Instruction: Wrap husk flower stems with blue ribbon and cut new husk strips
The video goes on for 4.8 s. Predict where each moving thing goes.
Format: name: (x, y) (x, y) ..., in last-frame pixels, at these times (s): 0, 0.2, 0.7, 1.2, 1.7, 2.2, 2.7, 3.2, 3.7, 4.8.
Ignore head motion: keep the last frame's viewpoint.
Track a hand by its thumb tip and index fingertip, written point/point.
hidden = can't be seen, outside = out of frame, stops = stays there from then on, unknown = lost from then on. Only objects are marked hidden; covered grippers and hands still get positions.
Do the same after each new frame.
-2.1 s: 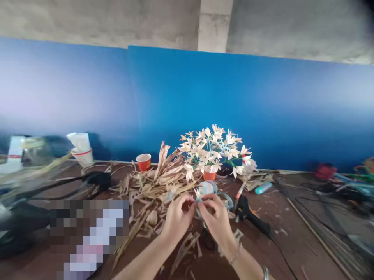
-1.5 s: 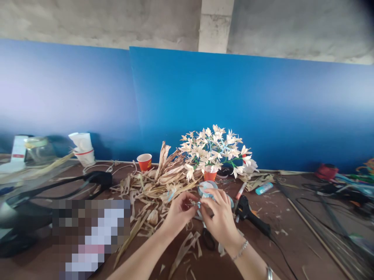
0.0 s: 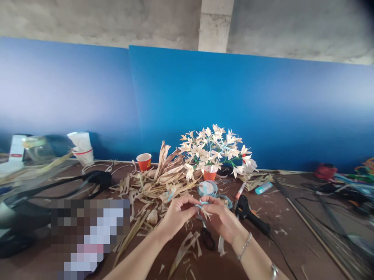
small husk flower on a stem: (202, 209) (202, 208) (199, 206) (200, 209) (198, 206) (197, 207) (198, 208) (197, 209) (204, 217) (202, 214)
light blue ribbon: (201, 205) (200, 202) (199, 210) (199, 211) (198, 209) (197, 211) stops
right hand: (205, 208)/(204, 201) (206, 199)/(203, 200) (204, 207)/(201, 196) (203, 209)/(202, 196) (204, 211)/(201, 198) (205, 207)/(201, 207) (203, 208)/(201, 211) (203, 211)/(200, 210) (204, 214)/(206, 220) (201, 211)/(200, 215)

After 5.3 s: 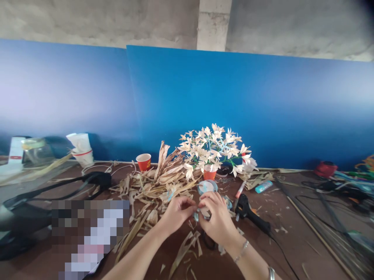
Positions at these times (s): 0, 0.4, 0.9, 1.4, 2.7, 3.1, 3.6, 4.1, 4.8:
small husk flower on a stem: (203, 211) (198, 205) (199, 208) (198, 208) (199, 209) (204, 220) (198, 208) (197, 206) (204, 222)
right hand: (205, 212)/(201, 209) (204, 205)/(203, 209) (201, 210)/(201, 214) (201, 211)/(200, 208) (203, 211)/(200, 214) (203, 215)/(200, 218) (205, 208)/(202, 211) (205, 206)/(202, 209) (202, 216)/(206, 222)

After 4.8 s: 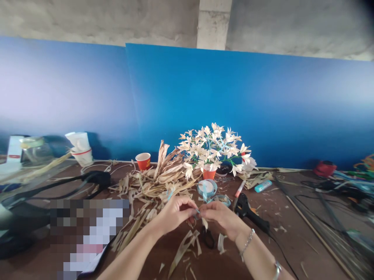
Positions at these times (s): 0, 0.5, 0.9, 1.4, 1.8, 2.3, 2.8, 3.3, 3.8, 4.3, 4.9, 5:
small husk flower on a stem: (203, 221) (196, 207) (197, 205) (203, 220) (198, 208) (199, 215) (197, 208) (197, 205) (198, 205) (203, 224) (197, 210) (198, 208)
left hand: (198, 211)/(198, 213) (196, 206)/(195, 210) (197, 206)/(197, 205) (197, 208)/(196, 211) (198, 206)/(196, 210) (197, 209)/(195, 209) (198, 207)/(195, 210) (199, 205)/(195, 209) (198, 205)/(196, 208) (198, 211)/(194, 214) (196, 207)/(192, 212) (198, 207)/(195, 211)
right hand: (201, 216)/(205, 221) (202, 210)/(198, 209) (204, 206)/(201, 210) (199, 211)/(198, 216) (203, 212)/(200, 211) (199, 210)/(198, 215) (202, 211)/(200, 211) (203, 204)/(201, 209) (203, 206)/(201, 210) (199, 217)/(199, 219) (200, 212)/(199, 212) (203, 209)/(201, 212)

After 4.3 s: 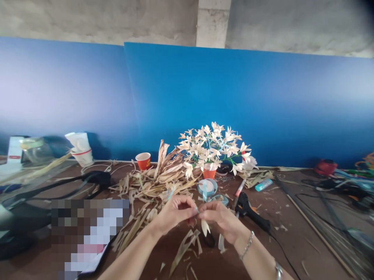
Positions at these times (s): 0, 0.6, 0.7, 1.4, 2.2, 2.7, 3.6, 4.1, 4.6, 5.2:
small husk flower on a stem: (204, 223) (197, 209) (198, 207) (202, 223) (202, 222) (202, 220) (200, 211) (198, 215) (200, 211) (195, 213)
light blue ribbon: (198, 214) (196, 211) (196, 213) (197, 215) (195, 213) (196, 206) (197, 204) (199, 205) stops
left hand: (199, 211)/(195, 214) (196, 207)/(193, 211) (198, 206)/(195, 210) (199, 210)/(195, 214) (198, 208)/(195, 212) (195, 204)/(189, 203) (195, 203)/(193, 208) (198, 211)/(197, 216) (203, 208)/(202, 210) (199, 206)/(199, 207)
right hand: (199, 216)/(200, 218) (201, 211)/(199, 211) (203, 208)/(201, 211) (199, 215)/(198, 220) (197, 213)/(196, 219) (197, 207)/(197, 211) (204, 203)/(199, 199) (199, 204)/(199, 210) (202, 199)/(203, 205) (200, 202)/(200, 207)

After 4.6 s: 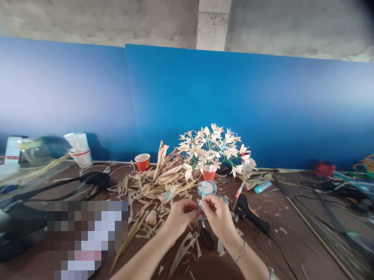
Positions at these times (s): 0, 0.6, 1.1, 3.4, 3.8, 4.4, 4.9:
small husk flower on a stem: (199, 213) (194, 215) (193, 215) (187, 213) (187, 214) (188, 214) (190, 216)
black hot glue gun: (247, 213) (247, 213) (247, 213) (214, 207) (211, 210) (212, 211) (213, 216)
left hand: (202, 210)/(201, 212) (198, 208)/(198, 209) (197, 205)/(198, 207) (192, 201)/(192, 205) (195, 200)/(194, 205) (195, 202)/(197, 207) (197, 208)/(198, 212)
right hand: (201, 201)/(202, 207) (200, 204)/(199, 209) (198, 203)/(198, 205) (215, 211)/(215, 208) (213, 216)/(213, 215) (213, 216)/(212, 215) (216, 219)/(213, 212)

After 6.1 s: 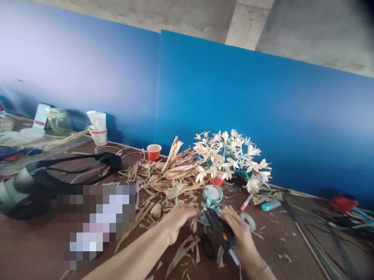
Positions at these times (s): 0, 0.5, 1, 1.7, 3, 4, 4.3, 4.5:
black hot glue gun: (220, 229) (220, 229) (220, 229) (221, 228) (221, 229) (221, 227) (221, 230) (226, 222)

